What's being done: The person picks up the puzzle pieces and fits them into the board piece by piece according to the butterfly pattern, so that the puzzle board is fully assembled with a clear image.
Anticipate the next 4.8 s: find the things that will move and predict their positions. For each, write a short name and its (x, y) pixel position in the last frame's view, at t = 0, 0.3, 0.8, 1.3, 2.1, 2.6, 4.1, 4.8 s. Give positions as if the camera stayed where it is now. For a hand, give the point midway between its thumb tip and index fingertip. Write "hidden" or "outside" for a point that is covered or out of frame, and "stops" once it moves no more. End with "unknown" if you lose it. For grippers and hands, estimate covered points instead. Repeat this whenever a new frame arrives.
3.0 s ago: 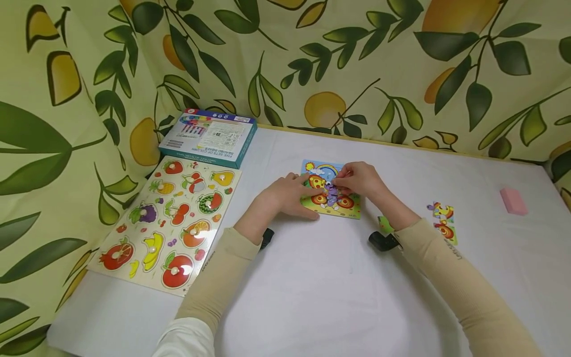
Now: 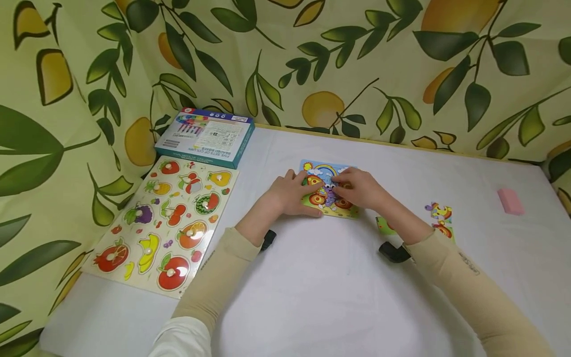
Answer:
purple butterfly face puzzle piece: (328, 184) (329, 185) (330, 185) (330, 184) (347, 185) (340, 187) (329, 186) (329, 185)
left hand: (326, 198) (327, 198) (324, 196) (319, 196) (312, 191) (312, 189) (318, 199) (322, 202)
right hand: (336, 184) (334, 185) (333, 187) (334, 189) (356, 178) (349, 181) (339, 182) (340, 181)

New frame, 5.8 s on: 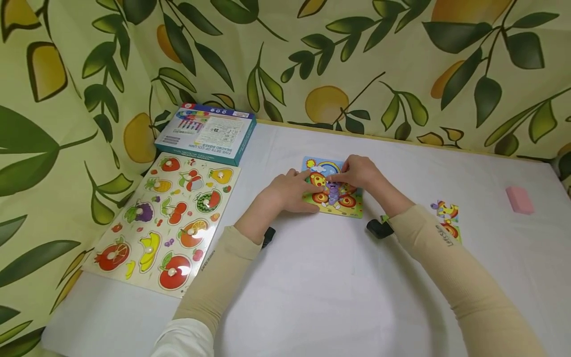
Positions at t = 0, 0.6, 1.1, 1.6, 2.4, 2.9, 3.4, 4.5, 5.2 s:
yellow spotted wing puzzle piece: (446, 209) (446, 209) (446, 209) (446, 209) (446, 209) (446, 209) (446, 209) (418, 185) (350, 185)
right hand: (340, 178) (335, 184) (338, 188) (339, 199) (337, 199) (345, 191) unknown

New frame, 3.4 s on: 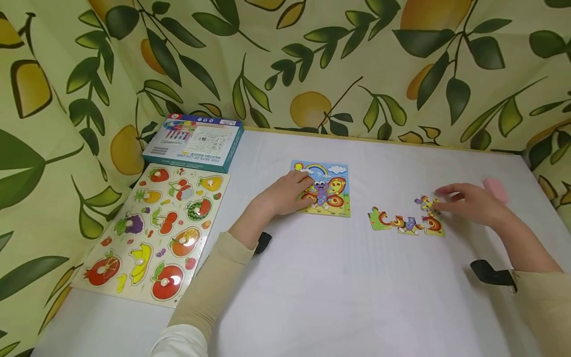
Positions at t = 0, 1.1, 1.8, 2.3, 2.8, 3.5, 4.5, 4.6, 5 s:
yellow spotted wing puzzle piece: (429, 203) (399, 182) (336, 185) stops

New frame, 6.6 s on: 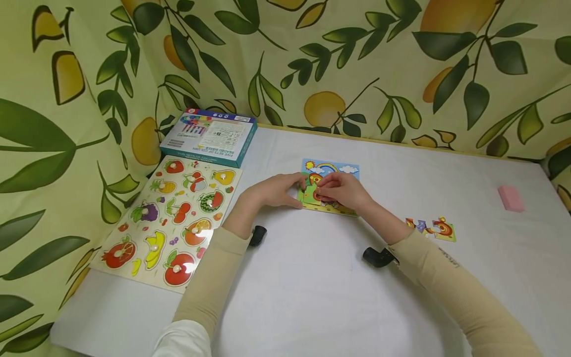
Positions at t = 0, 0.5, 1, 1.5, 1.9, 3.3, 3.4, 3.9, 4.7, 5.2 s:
right hand: (321, 189) (319, 193) (318, 195) (319, 195) (319, 195) (350, 192) (369, 193) (423, 231) (426, 231) (429, 231)

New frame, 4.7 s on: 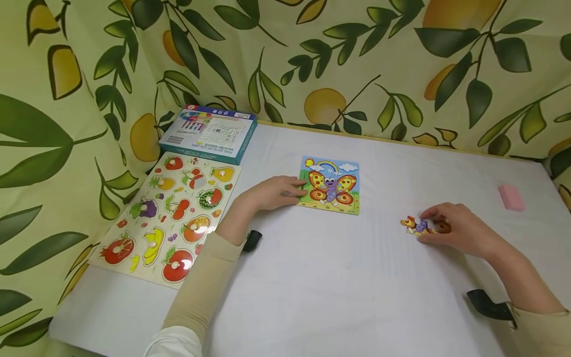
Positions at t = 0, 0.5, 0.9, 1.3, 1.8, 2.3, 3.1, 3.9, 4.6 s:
purple butterfly body puzzle piece: (415, 225) (416, 226) (413, 219) (353, 199) (327, 196) stops
right hand: (425, 230) (429, 231) (423, 223) (366, 196) (337, 193) (337, 195) (339, 202) (339, 212) (428, 215)

